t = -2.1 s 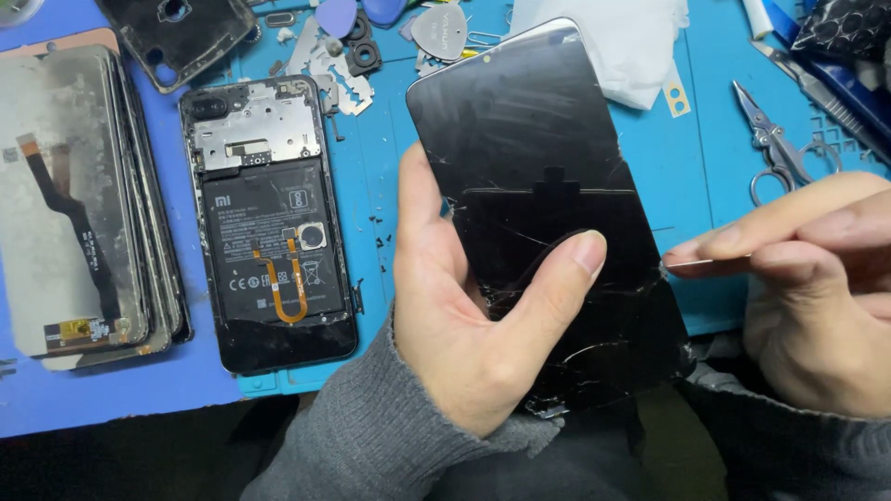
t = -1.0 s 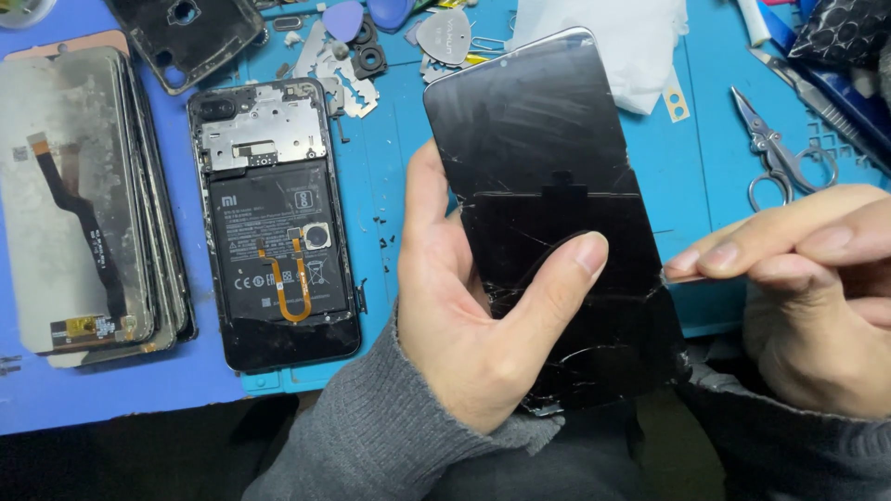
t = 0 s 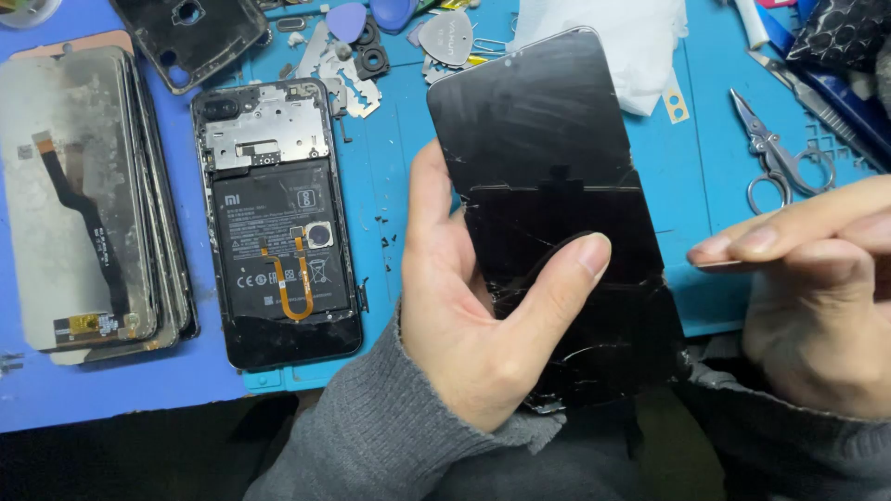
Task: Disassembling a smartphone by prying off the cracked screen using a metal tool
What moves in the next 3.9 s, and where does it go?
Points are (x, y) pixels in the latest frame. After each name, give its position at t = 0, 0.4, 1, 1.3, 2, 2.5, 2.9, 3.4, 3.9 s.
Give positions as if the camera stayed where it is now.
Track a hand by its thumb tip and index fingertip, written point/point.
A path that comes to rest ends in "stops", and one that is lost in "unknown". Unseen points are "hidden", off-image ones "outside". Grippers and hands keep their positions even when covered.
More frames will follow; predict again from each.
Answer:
cracked black smartphone screen: (555, 221) (567, 215) (585, 233) (594, 240) (578, 242) (584, 262) (582, 259) (573, 252) (556, 224)
metal pry tool: (807, 257) (849, 229) (784, 227) (736, 291) (795, 286) (832, 283) (841, 201) outside outside
left hand: (595, 239)/(529, 123) (608, 246)/(540, 122) (626, 258)/(553, 138) (632, 268)/(559, 139) (619, 239)/(544, 100) (627, 258)/(555, 125) (623, 263)/(558, 140) (625, 265)/(526, 105) (615, 234)/(514, 90)
right hand: (846, 238)/(844, 221) (786, 245)/(734, 233) (668, 278)/(680, 294) (676, 284)/(696, 309) (878, 448)/(890, 444) (710, 333)/(676, 301) (795, 233)/(705, 230) (790, 230)/(746, 218) (805, 200)/(827, 200)

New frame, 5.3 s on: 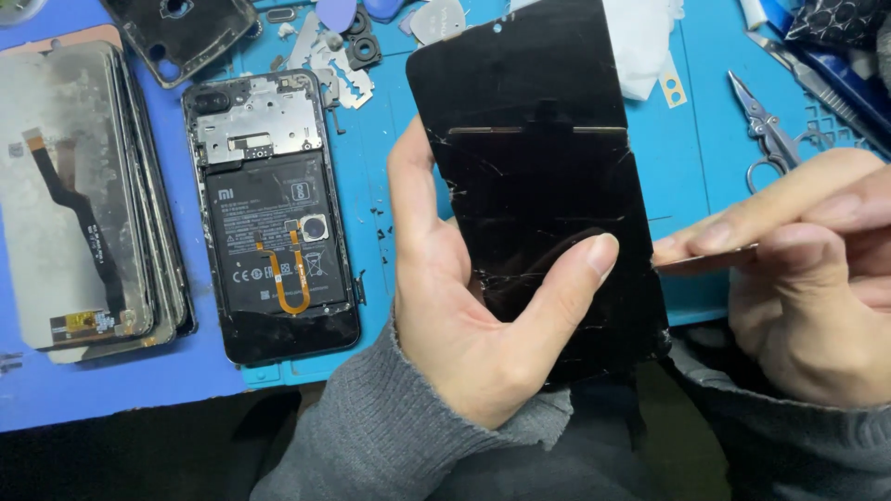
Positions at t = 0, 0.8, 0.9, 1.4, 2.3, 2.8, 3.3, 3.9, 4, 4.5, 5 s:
metal pry tool: (787, 248) (786, 244) (785, 243) (784, 255) (792, 271) (785, 273) (785, 272) (786, 272) (785, 270) (773, 267) (785, 259)
left hand: (602, 240)/(464, 89) (597, 230)/(493, 90) (596, 230)/(493, 90) (590, 235)/(498, 102) (586, 228)/(486, 96) (591, 229)/(491, 96) (589, 229)/(491, 96) stops
right hand: (814, 224)/(807, 201) (818, 223)/(793, 213) (823, 221)/(811, 206) (809, 220)/(742, 242) (824, 203)/(739, 200) (809, 250)/(740, 265) (793, 251)/(710, 247) (767, 311)/(710, 262) (782, 306)/(715, 259) (806, 240)/(741, 275) (779, 272)/(695, 251)

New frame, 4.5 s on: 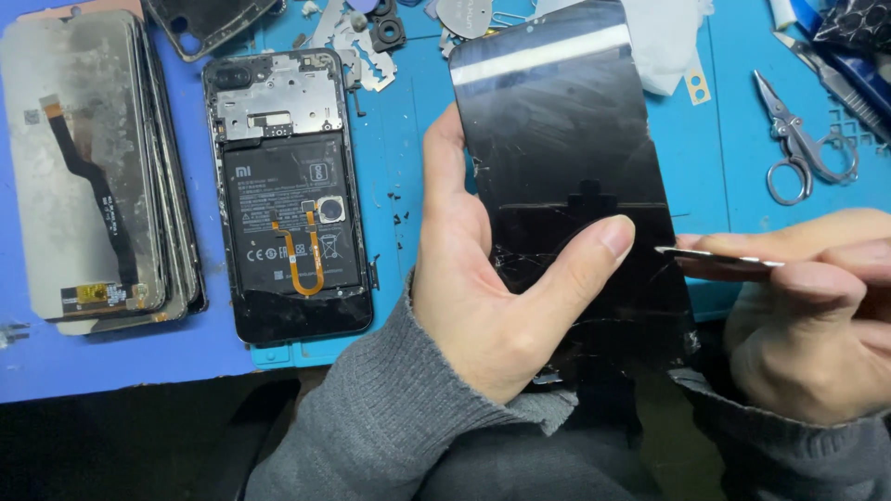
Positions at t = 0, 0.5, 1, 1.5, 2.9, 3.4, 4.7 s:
cracked black smartphone screen: (572, 195) (570, 190) (572, 187) (577, 189) (541, 166) (537, 161) (562, 154)
metal pry tool: (794, 269) (806, 261) (824, 256) (807, 263) (810, 255) hidden (724, 251)
left hand: (614, 219)/(524, 83) (614, 217)/(522, 80) (618, 216)/(522, 79) (621, 222)/(525, 83) (596, 200)/(460, 55) (599, 202)/(441, 53) (622, 216)/(458, 67)
right hand: (832, 242)/(758, 276) (801, 273)/(713, 251) (852, 208)/(738, 245) (840, 234)/(732, 256) (854, 221)/(746, 247) outside/(824, 208) (697, 270)/(711, 267)

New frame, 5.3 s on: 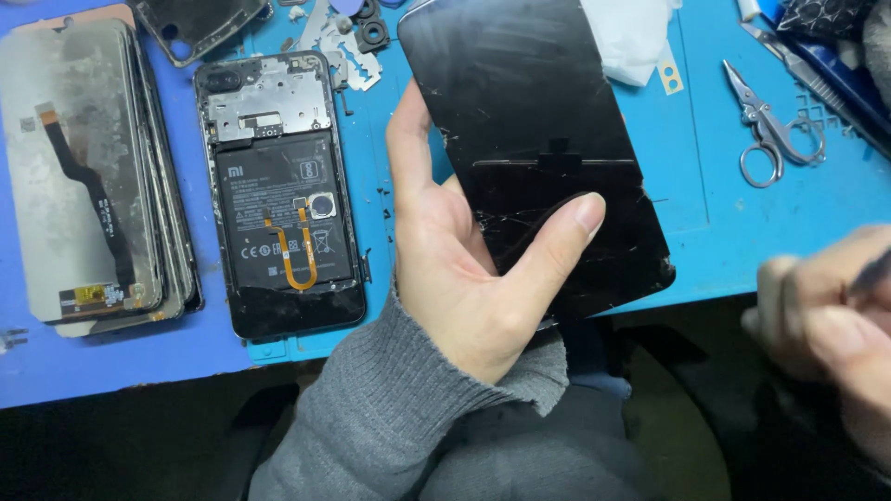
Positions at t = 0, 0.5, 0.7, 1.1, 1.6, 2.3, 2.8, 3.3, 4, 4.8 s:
cracked black smartphone screen: (536, 153) (532, 159) (529, 165) (536, 165) (553, 141) (534, 148) (518, 151) (509, 146) (510, 143) (513, 139)
metal pry tool: (866, 280) hidden hidden hidden hidden (792, 201) (784, 228) (770, 230) (772, 199) (789, 210)
left hand: (589, 199)/(446, 56) (585, 208)/(448, 63) (584, 207)/(445, 65) (584, 207)/(501, 78) (620, 188)/(521, 60) (606, 193)/(494, 63) (591, 190)/(469, 68) (585, 182)/(443, 65) (587, 177)/(451, 58) (585, 176)/(452, 54)

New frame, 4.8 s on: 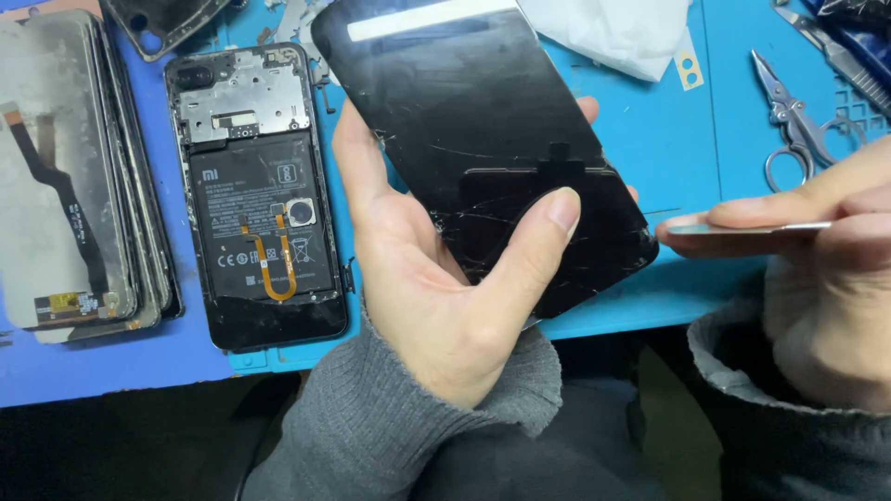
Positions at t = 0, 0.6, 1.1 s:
metal pry tool: (813, 227) (792, 236) hidden
left hand: (566, 194)/(421, 46) (560, 191)/(397, 40) (533, 188)/(446, 59)
right hand: (840, 200)/(718, 205) (795, 215)/(728, 224) outside/(861, 188)

